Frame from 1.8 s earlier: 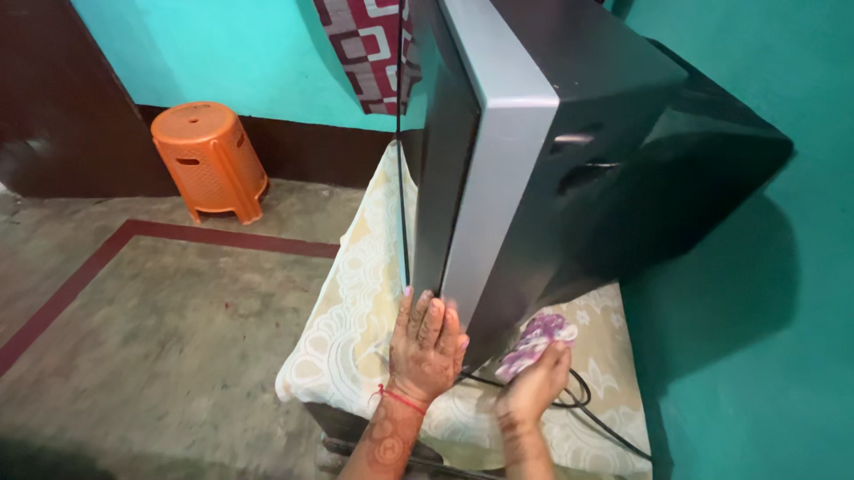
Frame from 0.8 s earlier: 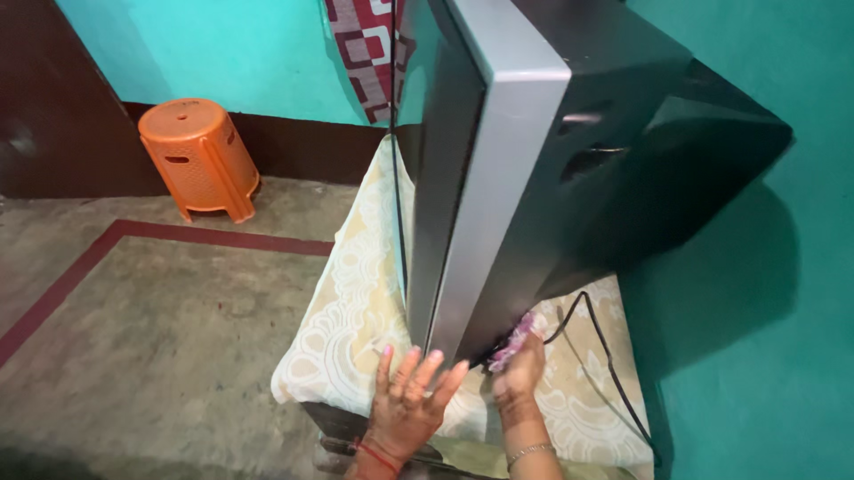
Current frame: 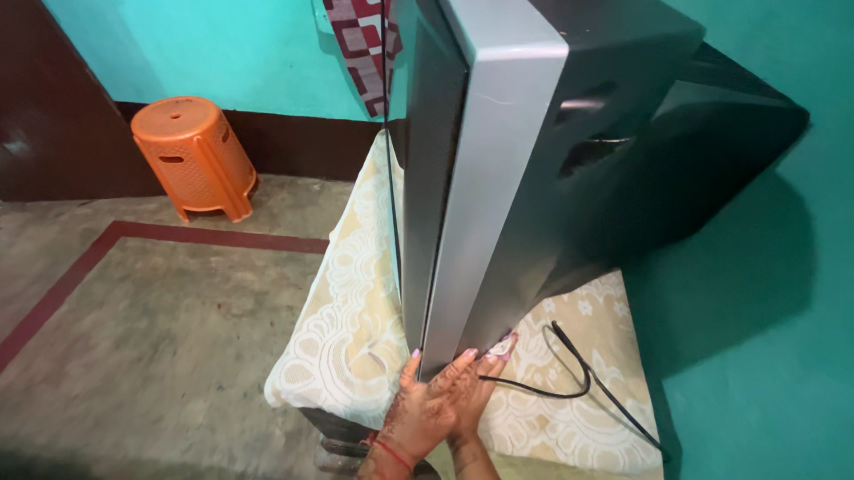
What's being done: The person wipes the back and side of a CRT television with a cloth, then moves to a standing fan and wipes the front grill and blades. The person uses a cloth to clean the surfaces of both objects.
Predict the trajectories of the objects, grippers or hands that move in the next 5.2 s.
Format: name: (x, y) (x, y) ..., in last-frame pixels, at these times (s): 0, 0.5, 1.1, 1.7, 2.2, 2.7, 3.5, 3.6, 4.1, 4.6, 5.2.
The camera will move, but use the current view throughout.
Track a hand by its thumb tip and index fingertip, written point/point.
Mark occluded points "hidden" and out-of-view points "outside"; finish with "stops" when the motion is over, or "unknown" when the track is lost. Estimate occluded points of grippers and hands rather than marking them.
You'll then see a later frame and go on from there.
pink and white cloth: (499, 347) (495, 397) (484, 375) (475, 379) (520, 401) (588, 390) (621, 323) (618, 316) (642, 308) (643, 315) (642, 354)
black power cord: (582, 369) (582, 369) (582, 369) (577, 389) (622, 411) (520, 345) (539, 285) (537, 282) (618, 225) (602, 208) (608, 400)
left hand: (455, 399)/(473, 376) (459, 396)/(473, 374) (435, 430)/(446, 403) (453, 434)/(463, 393) (487, 430)/(501, 394) (532, 384)/(526, 375) (573, 318)/(568, 313) (557, 313)/(553, 304) (601, 336)/(596, 325) (623, 339)/(616, 323) (592, 332)/(592, 322)
right hand: (462, 361)/(471, 337) (512, 373)/(492, 368) (478, 404)/(497, 373) (469, 407)/(470, 384) (528, 415)/(533, 404) (590, 405)/(593, 395) (630, 345)/(624, 317) (649, 336)/(624, 296) (670, 335)/(640, 305) (661, 279)/(625, 282) (617, 304)/(609, 324)

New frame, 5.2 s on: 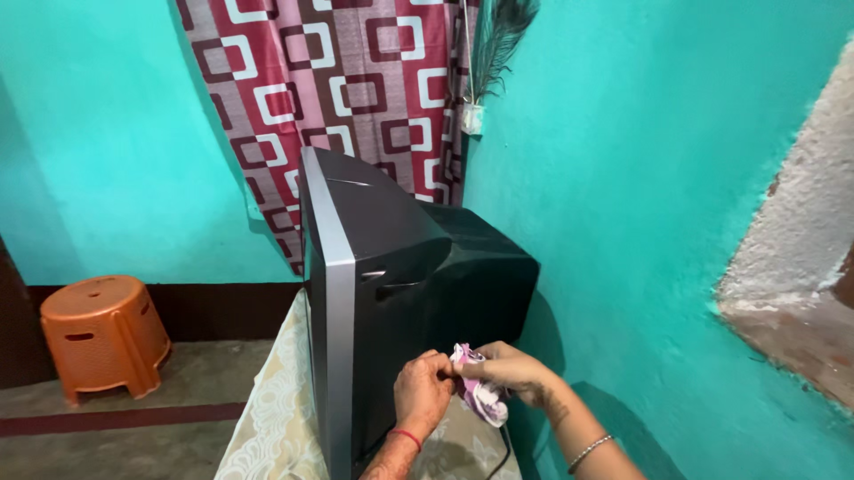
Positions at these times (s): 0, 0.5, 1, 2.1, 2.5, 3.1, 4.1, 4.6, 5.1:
pink and white cloth: (479, 387) (501, 391) (532, 362) (583, 338) (576, 338) (580, 338) (574, 331) (577, 332) (586, 318)
black power cord: (504, 451) (455, 361) (550, 426) (528, 284) (608, 412) (513, 293) (600, 414) (512, 274) (544, 271)
left hand: (452, 380)/(450, 374) (438, 362)/(431, 357) (495, 345)/(498, 336) (482, 279)/(485, 270) (533, 307)/(531, 305) (471, 306)/(465, 296) (529, 304)/(528, 305) (473, 272)/(467, 268) (523, 273)/(512, 282)
right hand: (459, 358)/(460, 373) (485, 375)/(480, 386) (517, 331)/(509, 345) (572, 305)/(556, 322) (559, 309)/(546, 326) (565, 310)/(554, 325) (560, 307)/(550, 317) (567, 306)/(553, 316) (577, 293)/(563, 301)

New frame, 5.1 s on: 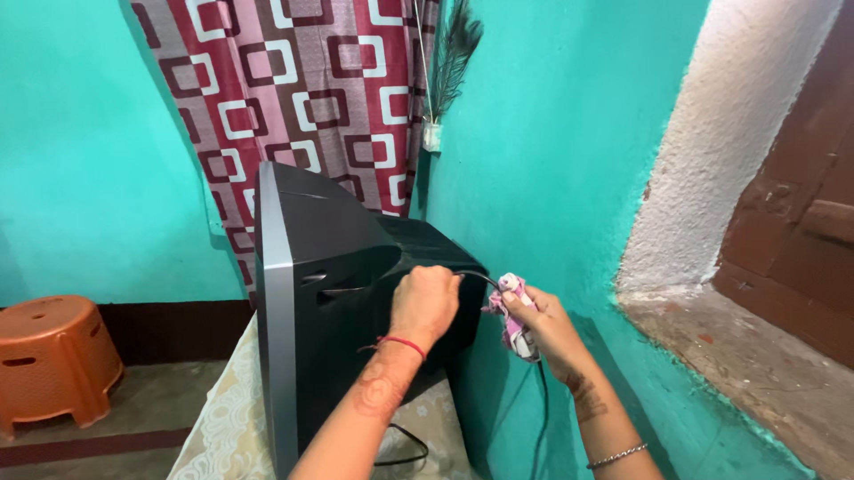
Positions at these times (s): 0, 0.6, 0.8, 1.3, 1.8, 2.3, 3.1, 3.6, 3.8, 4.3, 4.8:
pink and white cloth: (515, 317) (509, 318) (514, 310) (520, 322) (506, 311) (508, 328) (513, 304) (484, 289) (510, 294) (494, 289) (485, 298)
black power cord: (478, 275) (479, 288) (483, 280) (460, 256) (476, 275) (450, 252) (490, 251) (451, 290) (443, 274) (460, 316) (452, 296)
left hand: (459, 277)/(449, 286) (474, 293)/(457, 290) (474, 283)/(455, 293) (409, 263)/(406, 288) (468, 274)/(456, 281) (410, 234)/(423, 252) (450, 299)/(427, 263) (440, 286)/(432, 290) (414, 268)/(415, 276) (435, 323)/(436, 318) (428, 303)/(427, 301)
right hand: (506, 295)/(495, 303) (499, 298)/(490, 306) (506, 291)/(498, 298) (514, 305)/(506, 314) (497, 295)/(491, 299) (501, 317)/(494, 313) (536, 275)/(518, 275) (490, 265)/(484, 269) (526, 277)/(516, 276) (516, 269)/(497, 277) (509, 269)/(486, 278)

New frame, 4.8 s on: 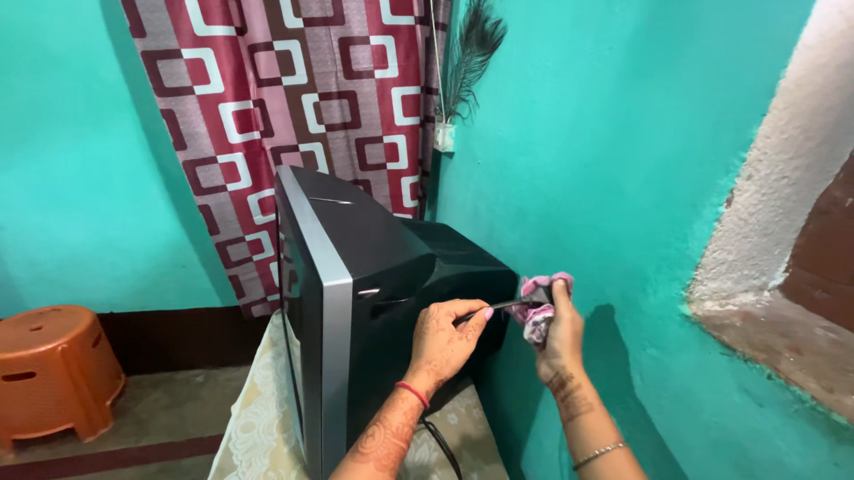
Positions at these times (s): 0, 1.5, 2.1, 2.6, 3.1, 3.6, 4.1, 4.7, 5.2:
pink and white cloth: (538, 305) (498, 344) (563, 239) (529, 182) (571, 252) (514, 314) (551, 205) (492, 294) (476, 241)
black power cord: (507, 304) (481, 302) (521, 244) (498, 220) (555, 163) (521, 129) (521, 147) (479, 154) (450, 206)
left hand: (488, 311)/(485, 310) (465, 247)/(456, 231) (504, 269)/(489, 261) (547, 278)/(525, 252) (544, 231)/(537, 230) (498, 202)/(486, 209) (501, 279)/(489, 279) (472, 212)/(464, 226) (463, 252)/(449, 233)
right hand: (563, 276)/(538, 285) (483, 350)/(486, 339) (552, 248)/(567, 231) (510, 192)/(526, 171) (542, 251)/(562, 243) (523, 292)/(514, 306) (555, 181)/(549, 192) (487, 294)/(490, 285) (474, 250)/(477, 233)

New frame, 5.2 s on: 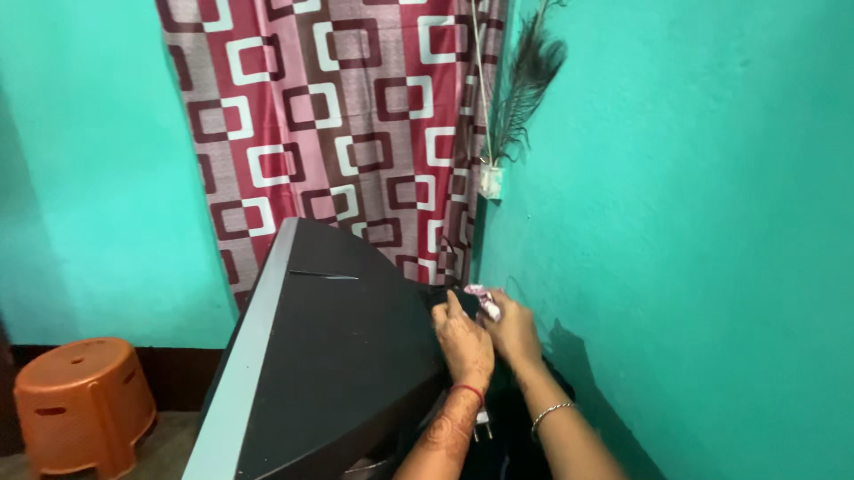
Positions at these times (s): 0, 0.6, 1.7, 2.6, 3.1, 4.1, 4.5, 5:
pink and white cloth: (483, 301) (501, 318) (520, 323) outside outside hidden hidden hidden
black power cord: (451, 260) (446, 270) (442, 268) (538, 336) stops
left hand: (466, 317)/(450, 291) (487, 338)/(466, 312) (498, 359)/(487, 324) outside/(673, 445) outside unknown
right hand: (480, 313)/(485, 291) (492, 328)/(496, 317) (508, 338)/(549, 302) outside outside unknown

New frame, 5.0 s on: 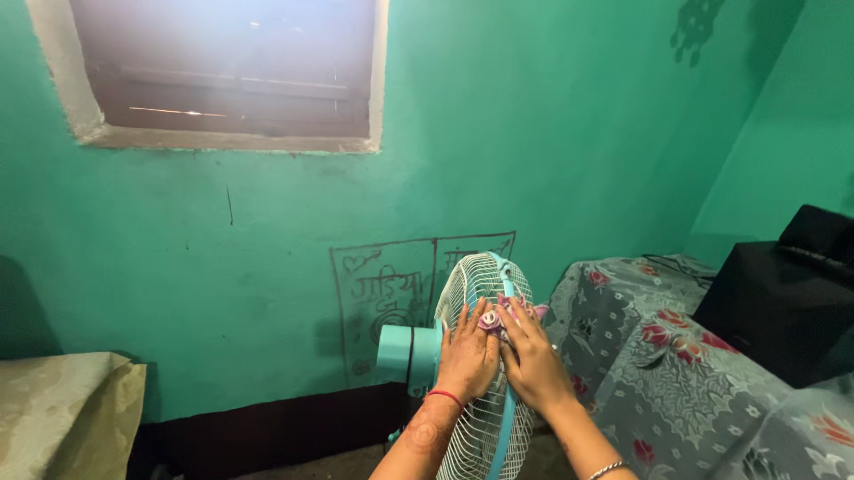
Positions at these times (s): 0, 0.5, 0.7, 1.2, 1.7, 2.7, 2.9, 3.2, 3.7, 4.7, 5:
pink and white cloth: (507, 317) (503, 325) (506, 336) (515, 298) (520, 323) (556, 283) (532, 294) (537, 307) (535, 273) (519, 259) (518, 267)
left hand: (494, 335)/(489, 304) (488, 347)/(485, 311) (488, 351)/(484, 310) (498, 327)/(493, 306) (506, 329)/(495, 303) (516, 304)/(492, 290) (514, 301)/(479, 290) (520, 300)/(479, 291) (519, 300)/(490, 298) (520, 268)/(487, 266) (517, 272)/(486, 270)
right hand: (501, 342)/(498, 304) (500, 338)/(499, 313) (504, 349)/(501, 322) (519, 306)/(517, 280) (530, 340)/(515, 318) (550, 298)/(551, 275) (535, 317)/(525, 296) (539, 320)/(528, 294) (536, 279)/(528, 260) (521, 267)/(515, 255) (520, 271)/(512, 264)

